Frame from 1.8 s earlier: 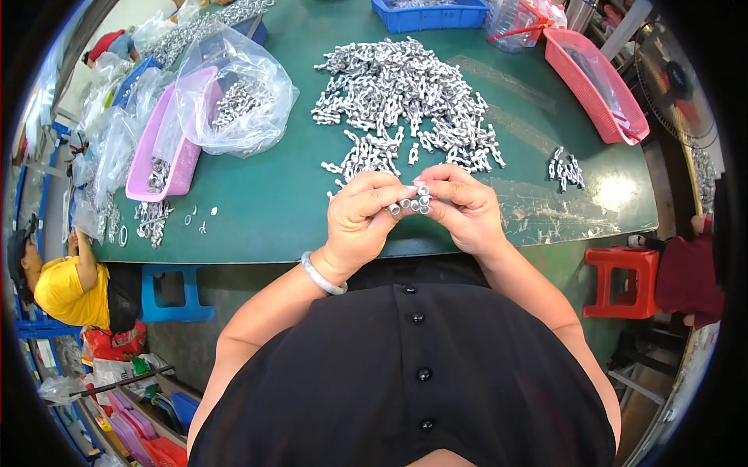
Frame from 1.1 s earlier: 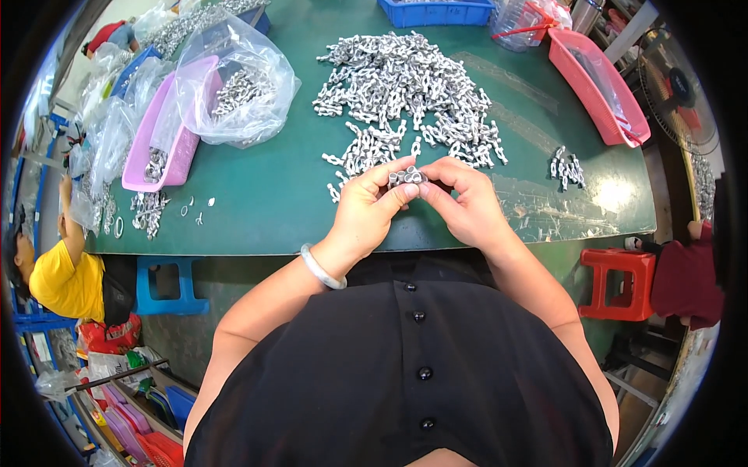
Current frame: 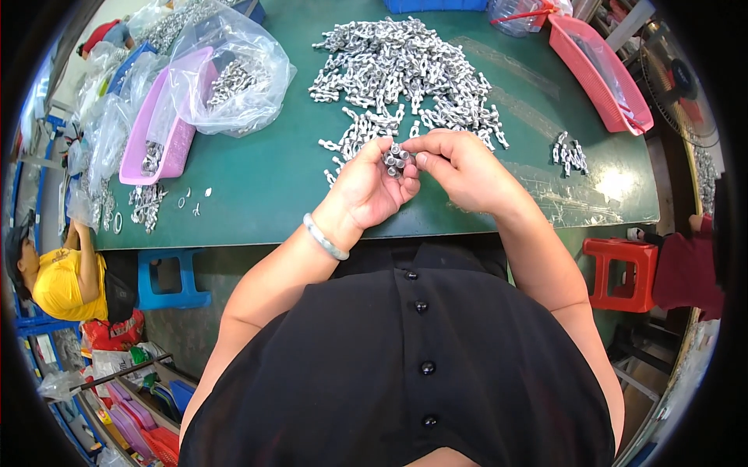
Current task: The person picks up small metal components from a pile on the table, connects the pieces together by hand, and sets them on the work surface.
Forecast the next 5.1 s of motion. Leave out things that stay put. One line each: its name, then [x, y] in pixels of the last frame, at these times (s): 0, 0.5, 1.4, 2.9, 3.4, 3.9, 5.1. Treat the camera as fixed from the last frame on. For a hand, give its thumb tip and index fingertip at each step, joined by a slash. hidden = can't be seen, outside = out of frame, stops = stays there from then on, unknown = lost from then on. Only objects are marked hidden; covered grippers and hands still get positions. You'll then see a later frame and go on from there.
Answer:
bunch of silver metal parts: [396, 160] [385, 148] [372, 149] hidden hidden hidden hidden
bunch of silver metal parts: hidden hidden hidden [338, 181] [335, 183] [342, 179] [319, 181]
left hand: [387, 137]/[405, 146] [375, 131]/[394, 141] [360, 127]/[379, 141] [332, 192]/[324, 164] [349, 194]/[334, 164] [356, 189]/[347, 161] [333, 190]/[321, 177]
right hand: [422, 158]/[404, 147] [428, 146]/[409, 133] [424, 153]/[408, 140] [419, 183]/[415, 173] [384, 180]/[386, 177] [386, 176]/[391, 175] [356, 175]/[349, 165]

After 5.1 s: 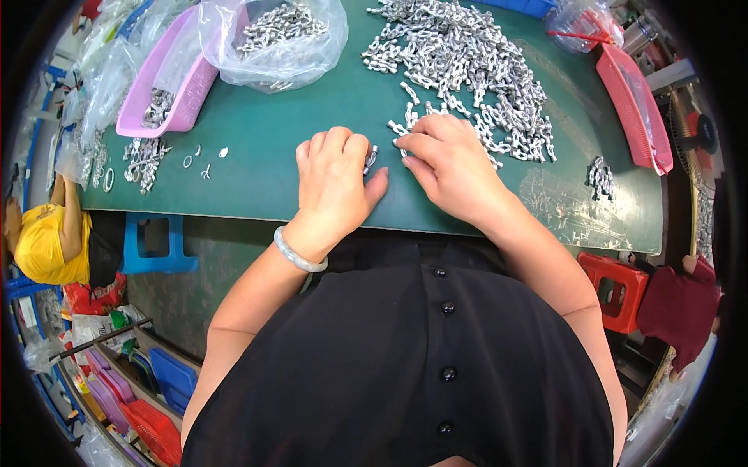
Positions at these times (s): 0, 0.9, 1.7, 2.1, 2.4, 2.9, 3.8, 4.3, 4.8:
bunch of silver metal parts: [370, 159] hidden [354, 160] [354, 160] [354, 160] [352, 157] [359, 155] [365, 158] [395, 164]
left hand: [376, 170]/[368, 154] [388, 177]/[400, 178] [401, 190]/[410, 186] [404, 193]/[413, 187] [381, 164]/[409, 176] [349, 161]/[344, 158] [355, 163]/[353, 146] [369, 166]/[362, 152] [399, 174]/[392, 150]
right hand: [410, 159]/[403, 147] [418, 161]/[414, 150] [416, 161]/[408, 148] [411, 162]/[402, 150] [411, 162]/[399, 150] [421, 148]/[424, 143] [399, 138]/[404, 136] [399, 153]/[403, 148] [408, 166]/[408, 157]

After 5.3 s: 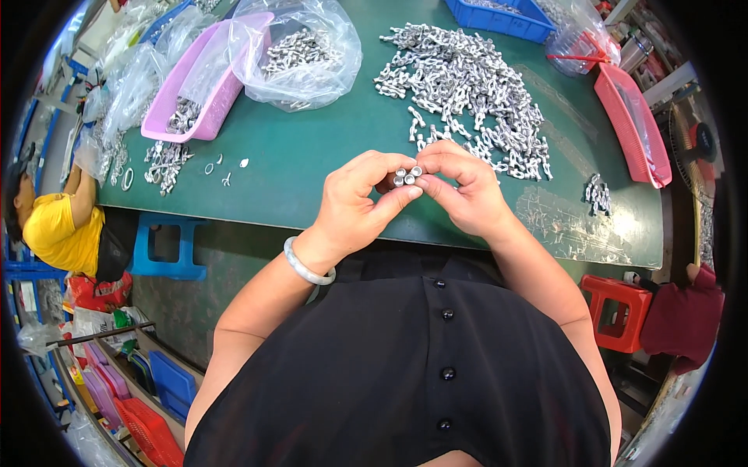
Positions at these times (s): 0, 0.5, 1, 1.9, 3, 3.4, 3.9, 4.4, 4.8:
bunch of silver metal parts: hidden hidden hidden hidden [431, 185] [425, 200] [442, 187] [454, 180] [449, 183]
left hand: [411, 189]/[413, 163] [400, 164]/[415, 161] [395, 155]/[417, 162] [398, 155]/[415, 164] [419, 191]/[427, 173] [412, 201]/[419, 189] [431, 188]/[441, 174] [444, 187]/[452, 169] [438, 189]/[445, 172]
right hand: [418, 181]/[416, 171] [419, 167]/[417, 184] [422, 161]/[419, 177] [421, 162]/[418, 175] [472, 201]/[471, 193] [488, 205]/[488, 199] [486, 200]/[490, 192] [489, 201]/[493, 193] [490, 208]/[495, 198]

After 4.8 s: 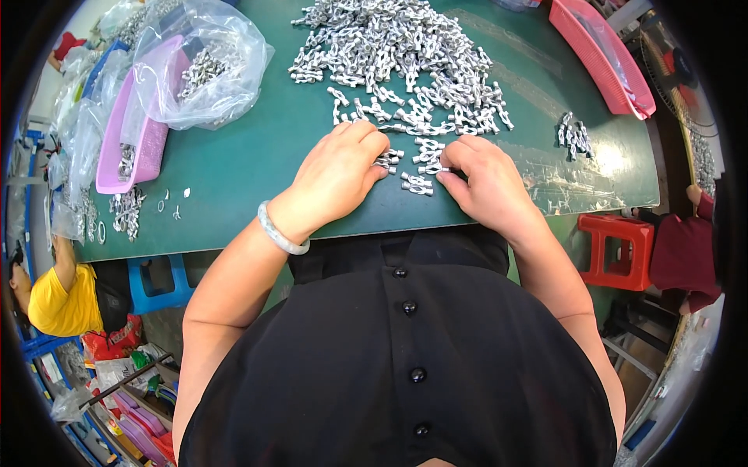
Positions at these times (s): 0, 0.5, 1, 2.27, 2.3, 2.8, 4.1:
bunch of silver metal parts: [390, 160] [382, 166] [379, 164] hidden hidden [400, 183] [384, 173]
left hand: [380, 170]/[383, 149] [368, 173]/[376, 150] [365, 169]/[370, 161] [401, 194]/[412, 175] [398, 193]/[410, 175] [377, 189]/[398, 170] [370, 165]/[372, 146]
right hand: [444, 177]/[448, 165] [440, 173]/[439, 152] [449, 167]/[453, 160] [440, 172]/[447, 155] [440, 172]/[445, 154] [439, 160]/[444, 158] [432, 171]/[437, 169]

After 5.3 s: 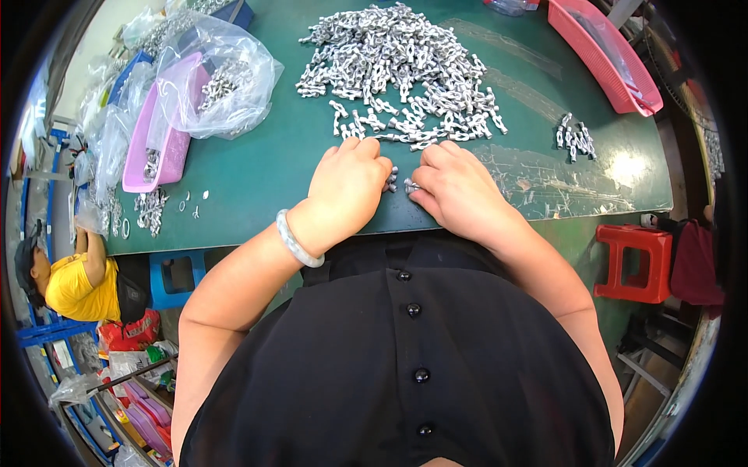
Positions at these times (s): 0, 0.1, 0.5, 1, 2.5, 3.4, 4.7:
bunch of silver metal parts: [392, 179] [394, 180] [392, 183] [388, 173] [380, 166] [395, 188] [390, 152]
left hand: [381, 185]/[382, 171] [380, 186]/[384, 171] [379, 187]/[388, 168] [388, 175]/[387, 160] [376, 176]/[377, 147] [394, 185]/[391, 162] [371, 130]/[404, 138]
right hand: [417, 195]/[423, 186] [416, 200]/[421, 190] [412, 204]/[414, 191] [400, 189]/[403, 171] [388, 179]/[387, 156] [397, 190]/[393, 163] [378, 133]/[405, 144]

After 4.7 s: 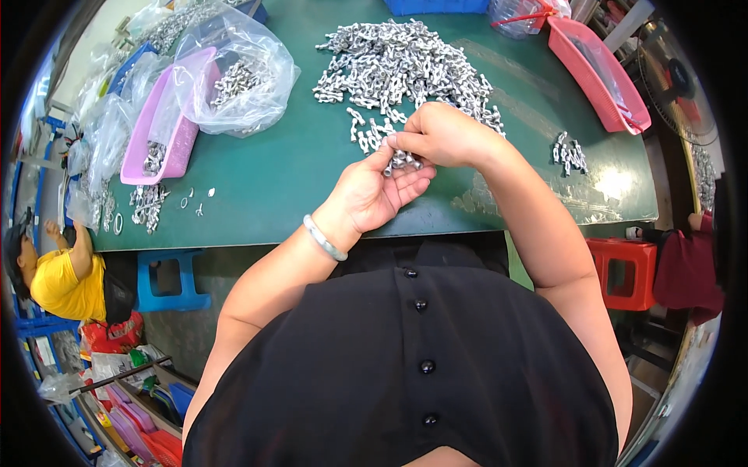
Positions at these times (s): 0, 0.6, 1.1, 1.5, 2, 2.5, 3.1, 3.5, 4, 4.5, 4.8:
bunch of silver metal parts: [402, 160] [402, 153] [404, 156] [404, 159] [380, 166] [202, 75] hidden hidden hidden hidden hidden
slotted silver metal part: hidden hidden hidden hidden hidden hidden [363, 151] [358, 161] [350, 175] [343, 190] [343, 189]
slotted silver metal part: hidden hidden hidden hidden hidden hidden [356, 150] [356, 150] [352, 164] [349, 174] [352, 174]
slotted silver metal part: hidden hidden hidden hidden hidden hidden hidden [399, 161] [395, 178] stops
left hand: [385, 138]/[415, 148] [384, 140]/[417, 150] [383, 143]/[419, 154] [384, 146]/[420, 155] [367, 141]/[397, 140] [191, 53]/[210, 52] [353, 161]/[363, 137] [342, 189]/[351, 168] [357, 195]/[364, 173] [356, 199]/[354, 169] [346, 200]/[337, 179]
right hand: [393, 141]/[416, 153] [388, 132]/[415, 151] [391, 136]/[414, 155] [393, 139]/[414, 156] [381, 165]/[402, 163] [419, 138]/[423, 128] [409, 163]/[398, 157] [424, 175]/[417, 171] [414, 183]/[413, 170] [413, 190]/[416, 169] [411, 192]/[412, 168]

